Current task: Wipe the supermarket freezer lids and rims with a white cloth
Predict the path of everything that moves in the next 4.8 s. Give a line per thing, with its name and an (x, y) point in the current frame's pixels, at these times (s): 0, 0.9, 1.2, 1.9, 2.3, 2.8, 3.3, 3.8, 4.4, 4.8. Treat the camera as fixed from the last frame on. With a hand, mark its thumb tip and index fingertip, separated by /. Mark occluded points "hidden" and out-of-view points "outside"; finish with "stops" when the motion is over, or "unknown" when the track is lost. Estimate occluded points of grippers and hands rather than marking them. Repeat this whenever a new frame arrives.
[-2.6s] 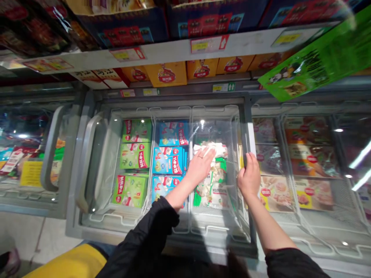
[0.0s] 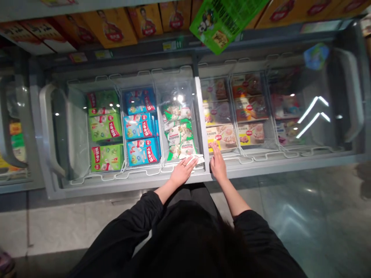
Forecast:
white cloth: (194, 160) (222, 127) (221, 130) (222, 110) (234, 132) (224, 128) (221, 114) (211, 95) (226, 122) (220, 133)
left hand: (189, 171)/(202, 163) (219, 134)/(225, 124) (225, 136)/(224, 125) (225, 121)/(225, 110) (229, 134)/(233, 120) (205, 125)/(206, 111) (204, 126)/(204, 112) (204, 129)/(206, 112) (204, 127)/(207, 111) (204, 126)/(203, 115)
right hand: (213, 158)/(210, 146) (243, 135)/(242, 125) (240, 132)/(239, 121) (239, 132)/(239, 122) (241, 131)/(240, 122) (214, 136)/(213, 124) (213, 125)/(210, 113) (206, 105)/(202, 95) (219, 134)/(218, 120) (214, 146)/(210, 135)

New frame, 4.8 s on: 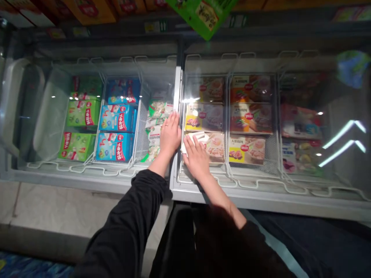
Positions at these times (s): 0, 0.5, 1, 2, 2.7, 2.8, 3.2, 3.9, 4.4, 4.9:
white cloth: (195, 141) (251, 178) (190, 163) (195, 161) (240, 163) (255, 167) (200, 161) (281, 176) (278, 163) (290, 159)
left hand: (177, 128)/(179, 115) (185, 160)/(183, 145) (180, 161)/(180, 146) (184, 163)/(185, 149) (182, 162)/(183, 148) (182, 163)/(183, 148) (185, 163)/(184, 149) (230, 174)/(238, 160) (245, 176)/(255, 163) (242, 176)/(252, 162)
right hand: (185, 157)/(182, 141) (230, 182)/(235, 168) (179, 183)/(178, 166) (186, 170)/(187, 153) (226, 171)/(229, 156) (237, 169)/(245, 156) (188, 175)/(189, 158) (261, 179)/(272, 165) (264, 174)/(267, 157) (271, 166)/(282, 152)

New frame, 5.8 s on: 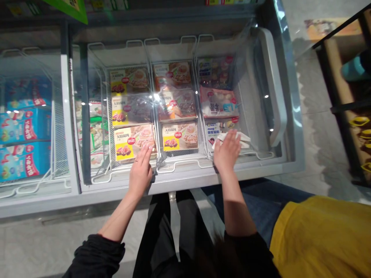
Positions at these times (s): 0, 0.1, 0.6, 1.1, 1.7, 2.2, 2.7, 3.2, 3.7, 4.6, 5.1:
white cloth: (232, 141) (212, 138) (228, 137) (210, 150) (260, 151) (226, 134) (208, 123) (250, 124) (215, 108) (204, 93) (200, 77)
left hand: (146, 165)/(152, 147) (147, 164)/(152, 147) (187, 160)/(194, 143) (189, 160)/(196, 144) (188, 160)/(197, 143) (186, 161)/(196, 144) (183, 160)/(189, 143) (190, 142)/(196, 125) (192, 134)/(201, 115) (195, 101)/(189, 88) (182, 99)/(181, 85)
right hand: (217, 141)/(229, 130) (198, 143)/(206, 129) (214, 144)/(220, 130) (199, 159)/(204, 141) (245, 150)/(256, 139) (212, 141)/(217, 127) (197, 131)/(200, 115) (234, 128)/(241, 113) (205, 121)/(200, 106) (201, 105)/(194, 94) (193, 91)/(188, 81)

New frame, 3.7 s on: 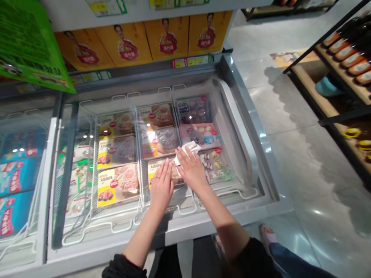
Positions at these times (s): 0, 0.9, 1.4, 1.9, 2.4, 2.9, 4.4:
white cloth: (188, 151) (178, 136) (172, 124) (178, 115) (129, 148) (133, 141) (223, 153)
left hand: (169, 178)/(173, 162) (165, 150)/(161, 137) (153, 150)/(153, 136) (118, 144)/(121, 139) (107, 146)/(112, 137) (112, 148)/(111, 135) (139, 160)/(146, 148)
right hand: (180, 165)/(174, 151) (176, 149)/(168, 140) (167, 137)/(163, 128) (170, 126)/(169, 116) (125, 162)/(115, 150) (127, 155)/(123, 143) (209, 161)/(213, 145)

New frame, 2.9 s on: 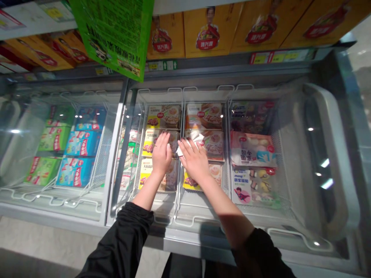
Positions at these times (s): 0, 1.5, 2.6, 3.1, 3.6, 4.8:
white cloth: (190, 144) (299, 187) (262, 218) (298, 189) (291, 188) (293, 104)
left hand: (169, 145)/(170, 132) (191, 164)/(202, 154) (222, 207)/(226, 191) (222, 208)/(229, 194) (248, 216)/(273, 205) (292, 112)/(290, 99)
right hand: (181, 156)/(178, 142) (271, 188)/(283, 172) (245, 231)/(248, 210) (275, 193)/(281, 176) (321, 185)/(329, 163) (327, 140)/(326, 120)

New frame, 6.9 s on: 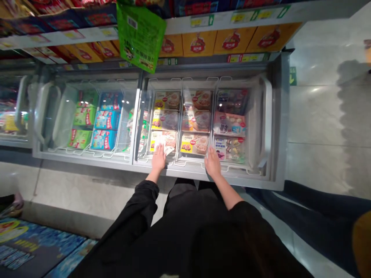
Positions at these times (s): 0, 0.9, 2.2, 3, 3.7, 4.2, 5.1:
white cloth: (163, 150) (168, 153) (156, 153) (164, 146) (152, 145) (159, 141) (172, 133)
left hand: (167, 154)/(165, 145) (166, 162)/(166, 151) (160, 157)/(158, 151) (170, 158)/(170, 152) (153, 157)/(155, 151) unknown
right hand: (208, 157)/(209, 148) (197, 165)/(201, 156) (192, 165)/(195, 160) (197, 172)/(197, 159) (175, 160)/(177, 148) (168, 160)/(167, 148) (187, 157)/(185, 143)

